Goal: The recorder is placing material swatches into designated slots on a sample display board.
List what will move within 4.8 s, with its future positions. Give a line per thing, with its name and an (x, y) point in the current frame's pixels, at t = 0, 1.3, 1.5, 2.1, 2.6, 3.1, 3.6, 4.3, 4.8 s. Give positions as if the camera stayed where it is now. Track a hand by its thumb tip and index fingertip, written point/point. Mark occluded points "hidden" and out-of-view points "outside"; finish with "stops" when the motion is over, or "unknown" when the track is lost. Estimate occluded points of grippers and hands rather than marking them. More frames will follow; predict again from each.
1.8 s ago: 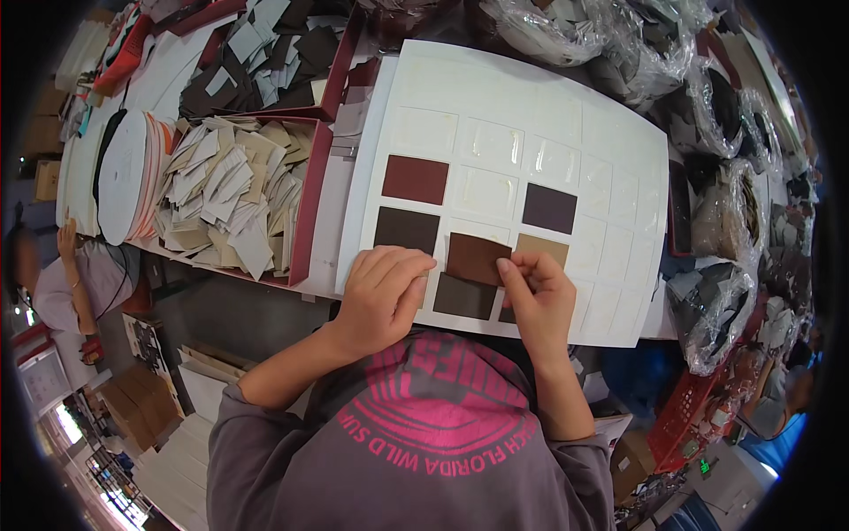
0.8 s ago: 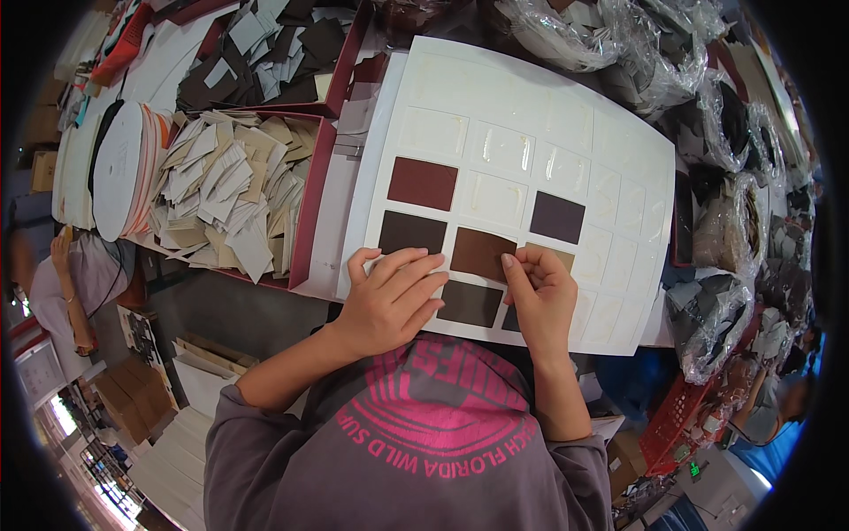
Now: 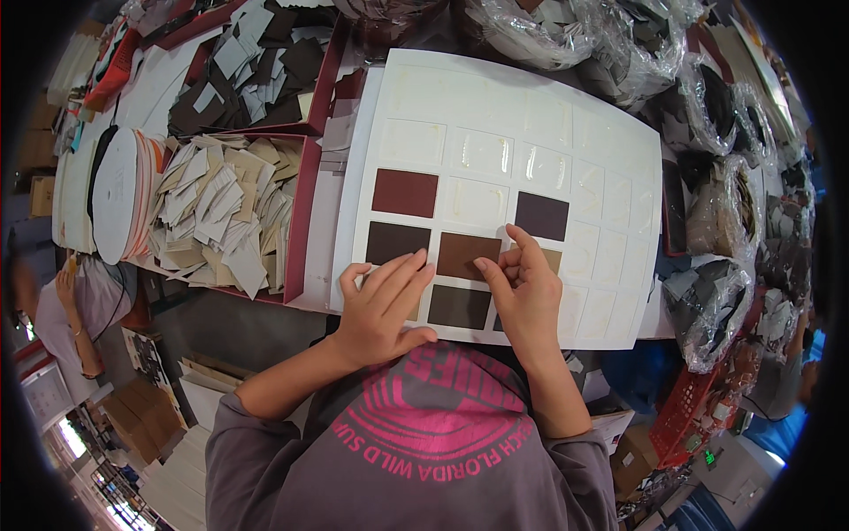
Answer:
brown swatch: (468, 258) (469, 256) (475, 256) (458, 283) stops
navy blue swatch: hidden hidden hidden (650, 243) (665, 234) (478, 241) (463, 237) (459, 230) (459, 226)
left hand: (444, 333)/(429, 267) (464, 342)/(449, 262) (466, 340)/(451, 260) (432, 360)/(419, 291) (455, 351)/(450, 288) (425, 300)/(426, 271) (419, 290)/(423, 271) (448, 323)/(438, 256) (478, 331)/(476, 250)
right hand: (486, 261)/(504, 241) (485, 261)/(507, 238) (487, 261)/(505, 243) (662, 238)/(663, 224) (685, 229)/(686, 222) (502, 235)/(502, 234) (481, 217)/(475, 209) (472, 215)/(478, 200) (542, 201)/(554, 186)

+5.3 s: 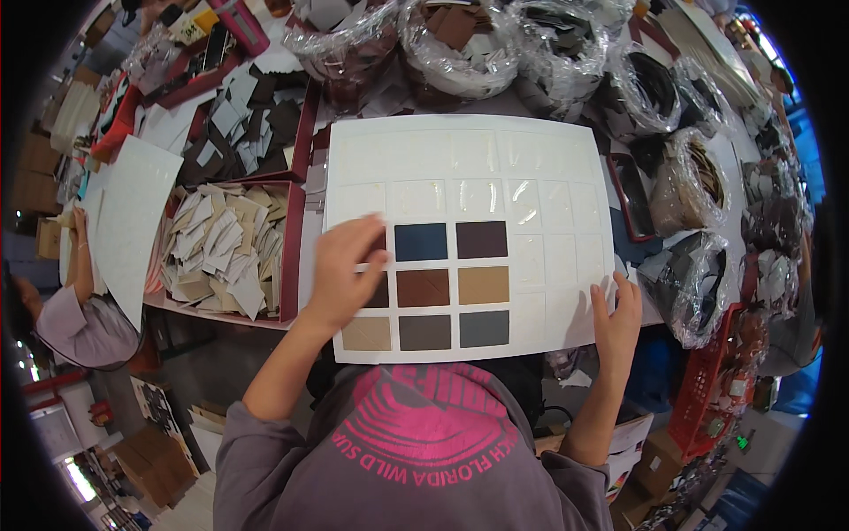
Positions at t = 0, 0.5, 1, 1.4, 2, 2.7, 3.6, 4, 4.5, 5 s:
white sample board: (471, 236) (464, 232) (460, 52) outside outside outside hidden hidden hidden hidden
white sample board: (133, 219) (133, 219) (133, 219) (133, 219) (138, 215) (275, 206) (453, 223) (458, 216) stops
brown swatch: (423, 287) (399, 292) (385, 120) outside outside hidden hidden hidden hidden hidden
navy blue swatch: (421, 242) (401, 245) (358, 69) outside outside hidden hidden hidden hidden hidden
gray swatch: hidden hidden hidden hidden hidden hidden hidden (722, 257) (492, 332) (470, 311)
left hand: (386, 254)/(379, 225) (305, 221)/(317, 212) (265, 112)/(276, 95) (398, 9)/(399, 4) (130, 312)/(139, 311) (393, 372)/(379, 331) (413, 343)/(419, 337) (341, 307)/(349, 305) (252, 303)/(245, 287) (246, 308)/(242, 306)
right hand: (600, 288)/(619, 274) (609, 289)/(610, 280) (622, 258)/(601, 245) (583, 258)/(569, 248) (576, 237)/(563, 229) (428, 280)/(389, 261) (702, 278)/(704, 282) (725, 279)/(730, 268) (520, 326)/(521, 316) (492, 311)/(493, 309)

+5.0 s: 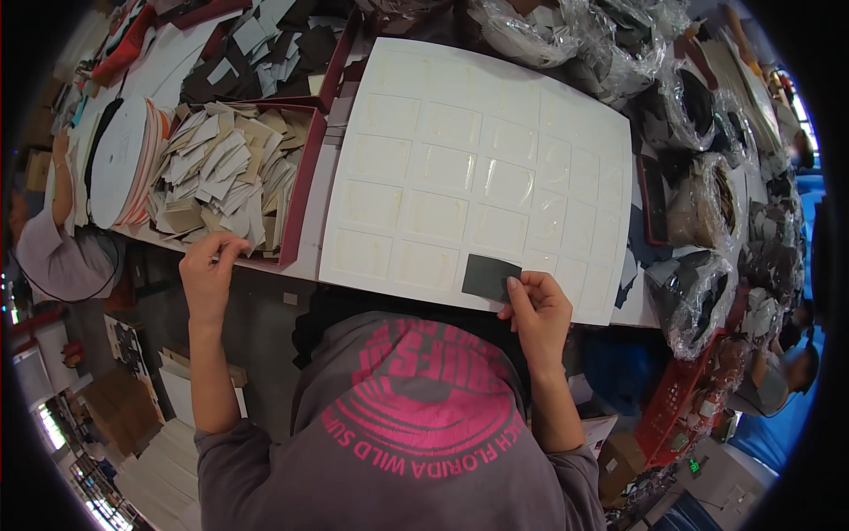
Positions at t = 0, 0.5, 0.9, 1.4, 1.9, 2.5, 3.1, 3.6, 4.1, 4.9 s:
beige swatch: (228, 247) (243, 251) (272, 237) (349, 264) (366, 256) stops
left hand: (239, 243)/(235, 241) (215, 240)/(215, 232) (252, 231)/(252, 206) (327, 255)/(325, 247) (351, 250)/(345, 251) (344, 255)/(329, 231) (367, 289)/(352, 250) (342, 154)/(341, 139) (280, 45)/(279, 25) (357, 207)/(349, 208)
right hand: (513, 282)/(513, 280) (508, 283)/(526, 271) (509, 284)/(525, 272) (521, 291)/(526, 270) (519, 291)/(522, 273) (517, 291)/(519, 276) (515, 288)/(517, 274) (520, 281)/(525, 269) (728, 204)/(729, 203) (720, 206)/(725, 210)

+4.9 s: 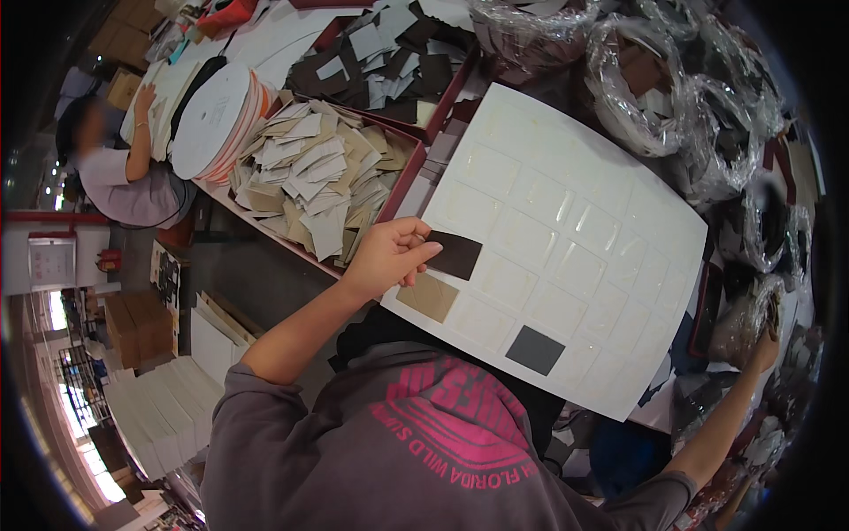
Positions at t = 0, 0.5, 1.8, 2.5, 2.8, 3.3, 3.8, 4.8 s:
tan swatch: (773, 316) (773, 309) (791, 314) (530, 331) (564, 322) (560, 313) stops
left hand: (435, 248)/(427, 245) (436, 247)/(431, 245) (440, 264)/(433, 233) (517, 340)/(525, 320) (508, 333)/(512, 317) (515, 372)/(534, 319) (519, 379)/(528, 310) (441, 222)/(431, 181)
right hand: (767, 324)/(770, 329) (769, 322)/(771, 326) (792, 341)/(797, 337) (547, 346)/(551, 337) (582, 330)/(583, 328) (576, 319)/(577, 317) (569, 317)/(591, 307) (757, 229)/(761, 218)

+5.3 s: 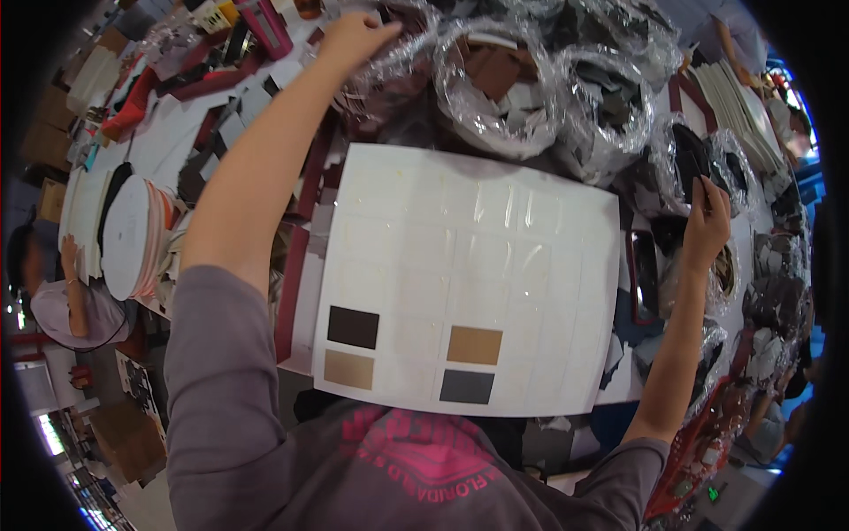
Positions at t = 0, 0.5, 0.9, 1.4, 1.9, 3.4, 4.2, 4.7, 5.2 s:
dark purple swatch: (700, 190) (702, 167) (502, 305) (484, 303) (479, 303) stops
dark red swatch: hidden hidden (357, 269) (405, 380) (437, 359) (362, 288) (360, 285) (354, 286) (355, 278)
left hand: (394, 30)/(372, 25) (357, 21)/(358, 15) (340, 265)/(342, 247) (395, 367)/(404, 364) (422, 350)/(432, 345) (351, 275)/(347, 269) (343, 279)/(336, 254) (372, 360)/(365, 299) (375, 335)/(366, 277)
right hand: (698, 184)/(701, 179) (722, 174)/(726, 166) (535, 297)/(528, 289) (504, 292)/(500, 288) (501, 293)/(502, 282) (520, 322)/(520, 305) (517, 327)/(515, 310) (516, 332)/(515, 316) (499, 349)/(496, 333)

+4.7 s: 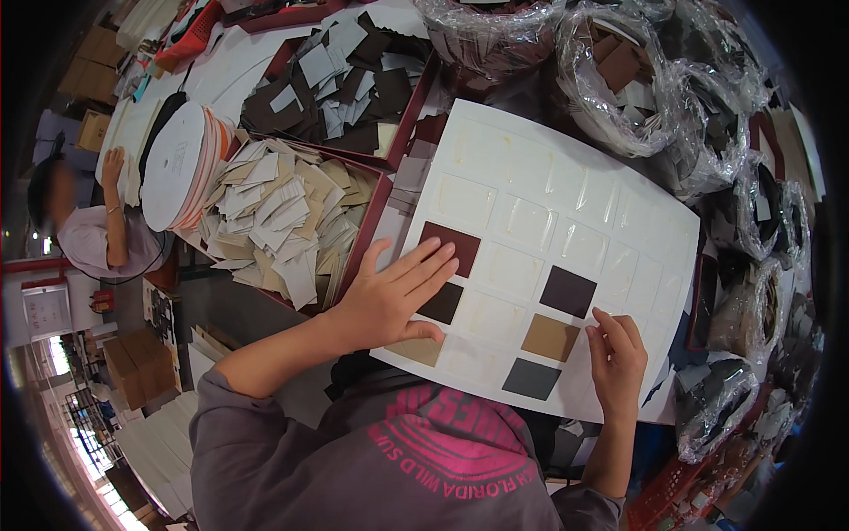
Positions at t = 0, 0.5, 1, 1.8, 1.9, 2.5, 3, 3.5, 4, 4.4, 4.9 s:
dark olive swatch: hidden hidden hidden (737, 198) (678, 289) (480, 359) (474, 355) stops
brown swatch: hidden hidden hidden (617, 55) (551, 84) (416, 398) (428, 393) (441, 388) (454, 382) (497, 314) (497, 310)
left hand: (445, 333)/(450, 265) (453, 306)/(452, 241) (612, 89)/(606, 67) (598, 54)/(601, 46) (526, 75)/(537, 65) (406, 390)/(408, 390) (422, 386)/(420, 386) (429, 378)/(426, 379) (432, 365)/(442, 360) (434, 334)/(445, 321) (462, 374)/(467, 320)
right hand: (593, 330)/(596, 313) (574, 344)/(577, 327) (633, 285)/(638, 270) (751, 227)/(753, 216) (697, 303)/(700, 286) (510, 364)/(510, 357) (502, 356)/(506, 347) (498, 356)/(512, 342) (494, 379)/(505, 365) (523, 320)/(526, 319) (519, 314)/(526, 310)

